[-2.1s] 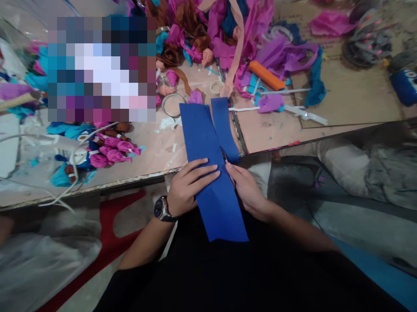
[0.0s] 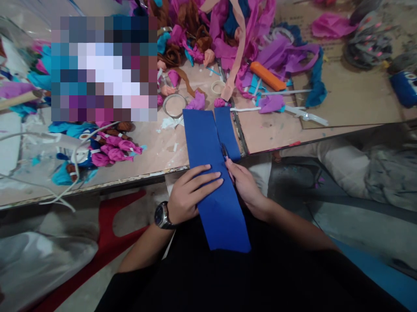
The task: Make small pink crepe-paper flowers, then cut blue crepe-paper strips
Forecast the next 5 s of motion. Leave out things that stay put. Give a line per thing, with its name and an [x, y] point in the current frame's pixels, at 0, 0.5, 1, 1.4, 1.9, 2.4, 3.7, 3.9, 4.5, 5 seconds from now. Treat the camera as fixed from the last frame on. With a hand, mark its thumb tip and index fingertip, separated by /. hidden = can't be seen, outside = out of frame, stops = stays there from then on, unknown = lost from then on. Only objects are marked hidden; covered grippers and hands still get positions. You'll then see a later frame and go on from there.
wide blue crepe-paper sheet: [215, 179] [215, 180] [212, 154] outside [178, 46] stops
narrow blue crepe-paper strip: [227, 133] [227, 133] [227, 133] [227, 133] [235, 135] [255, 131] outside hidden outside outside
pink-handled thread snips: [228, 162] [228, 163] [228, 166] [228, 168] [228, 165] [246, 170] [213, 61] [213, 53] [217, 86] [221, 86]
left hand: [214, 196]/[224, 182] [213, 197]/[224, 181] [208, 152]/[220, 132] outside [217, 125]/[235, 122] [227, 118]/[231, 117] [206, 87]/[199, 82] [204, 80]/[205, 84] [196, 77]/[195, 78] [183, 74]/[177, 73]
right hand: [226, 158]/[233, 177] [225, 158]/[225, 172] unknown

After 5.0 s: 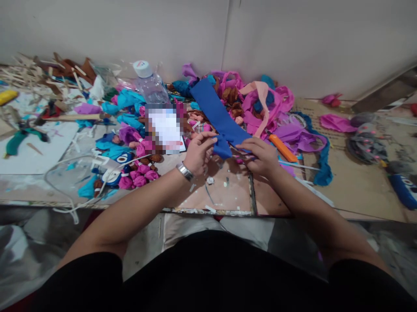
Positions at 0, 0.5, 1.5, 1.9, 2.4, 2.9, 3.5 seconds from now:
wide blue crepe-paper sheet: [217, 114] [217, 114] [217, 114] [217, 114] [223, 123] [223, 119] [223, 117]
narrow blue crepe-paper strip: [223, 146] [233, 151] [261, 124] [273, 130] stops
pink-handled thread snips: [245, 153] [246, 146] [280, 110] [244, 126] [241, 125] [239, 118] [285, 100]
left hand: [219, 139]/[214, 135] [222, 143]/[222, 140] [235, 165]/[237, 166] [223, 154]/[227, 145] [222, 153]/[226, 144] [222, 152]/[223, 144] [221, 136]/[225, 140]
right hand: [243, 156]/[235, 148] [234, 152]/[234, 141] [275, 113]/[280, 101] [236, 134]/[240, 125] [237, 134]/[240, 129] [236, 126]/[238, 123] [278, 97]/[264, 100]

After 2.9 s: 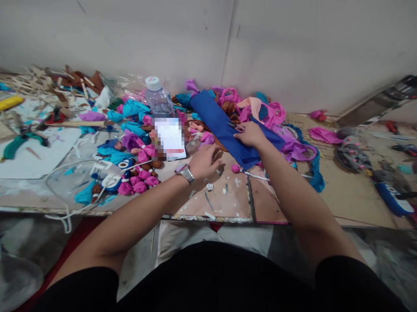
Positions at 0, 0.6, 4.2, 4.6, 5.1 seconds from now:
wide blue crepe-paper sheet: [223, 128] [226, 126] [238, 163] [243, 161] [243, 160]
pink-handled thread snips: [237, 128] [278, 113] hidden [248, 234] [240, 235]
left hand: [221, 160]/[222, 151] [221, 144]/[224, 148] [209, 182]/[228, 176] [225, 202]/[238, 189] [223, 201]/[235, 188]
right hand: [234, 135]/[236, 133] [273, 111]/[260, 113] unknown

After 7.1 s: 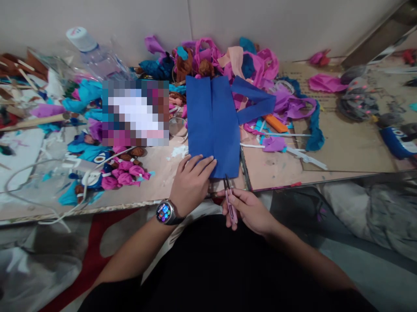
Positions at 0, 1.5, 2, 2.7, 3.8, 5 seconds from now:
pink-handled thread snips: [231, 202] [232, 200] [232, 200] [231, 200] [254, 164] [267, 153]
left hand: [205, 176]/[218, 161] [222, 180]/[229, 166] [222, 180]/[229, 167] [218, 180]/[226, 173] [203, 173]/[213, 149] [195, 164]/[184, 141]
right hand: [226, 195]/[218, 195] [227, 191]/[223, 197] [227, 190]/[224, 197] [227, 191]/[223, 197] [241, 164]/[243, 151] [246, 160]/[254, 155]

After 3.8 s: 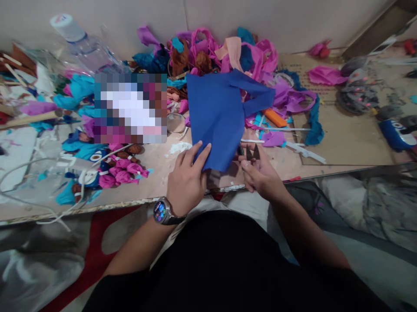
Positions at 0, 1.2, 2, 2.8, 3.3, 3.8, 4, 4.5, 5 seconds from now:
wide blue crepe-paper sheet: [216, 120] [218, 122] [221, 127] stops
pink-handled thread snips: [253, 159] [267, 148] [262, 149] [251, 194] [242, 203] [244, 198] [244, 196] [244, 194] [243, 193]
left hand: [202, 170]/[212, 145] [193, 160]/[182, 137] [207, 162]/[208, 152] [219, 170]/[216, 154] [221, 171]/[215, 154] [222, 176]/[218, 157] stops
right hand: [241, 159]/[242, 147] [246, 156]/[253, 150] [245, 155]/[246, 149] [252, 186]/[237, 190] [239, 193]/[227, 197] [242, 185]/[231, 193] [242, 183]/[231, 191] stops

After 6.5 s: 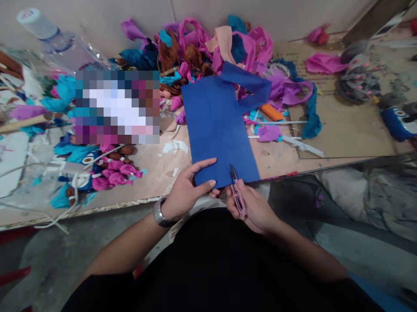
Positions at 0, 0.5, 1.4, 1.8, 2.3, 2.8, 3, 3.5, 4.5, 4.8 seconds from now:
right hand: [237, 177]/[227, 195] [237, 177]/[228, 196] [237, 177]/[229, 197] [238, 178]/[230, 198] [238, 177]/[231, 198] [239, 176]/[230, 197] [239, 177]/[231, 197] [237, 177]/[231, 197] [235, 174]/[239, 208] [235, 175]/[239, 208]

